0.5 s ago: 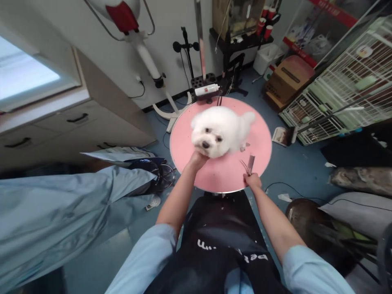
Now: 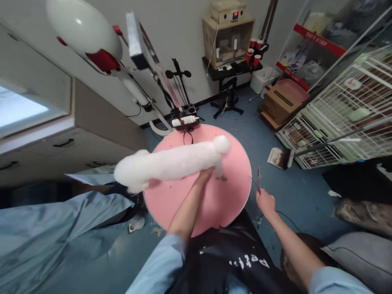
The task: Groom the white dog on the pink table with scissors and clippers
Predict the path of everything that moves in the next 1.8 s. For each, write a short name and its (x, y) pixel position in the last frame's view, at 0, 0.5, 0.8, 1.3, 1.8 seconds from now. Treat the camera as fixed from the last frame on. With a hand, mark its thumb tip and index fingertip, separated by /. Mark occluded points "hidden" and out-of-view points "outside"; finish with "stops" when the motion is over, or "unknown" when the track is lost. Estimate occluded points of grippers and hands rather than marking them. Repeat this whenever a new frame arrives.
white fluffy dog: (175, 163) (168, 155) (167, 169) (167, 178) (153, 182)
curved steel grooming scissors: (256, 185) (218, 161) (216, 166) hidden hidden
metal grooming comb: (259, 179) (207, 167) (200, 169) (206, 173) (238, 138)
left hand: (215, 165)/(213, 161) (210, 166)/(207, 161) (203, 200)/(202, 188) (187, 224)/(191, 212) (169, 215)/(170, 223)
right hand: (255, 195)/(254, 197) (223, 163)/(221, 166) (216, 167)/(218, 169) (212, 176)/(214, 181) (238, 149)/(239, 151)

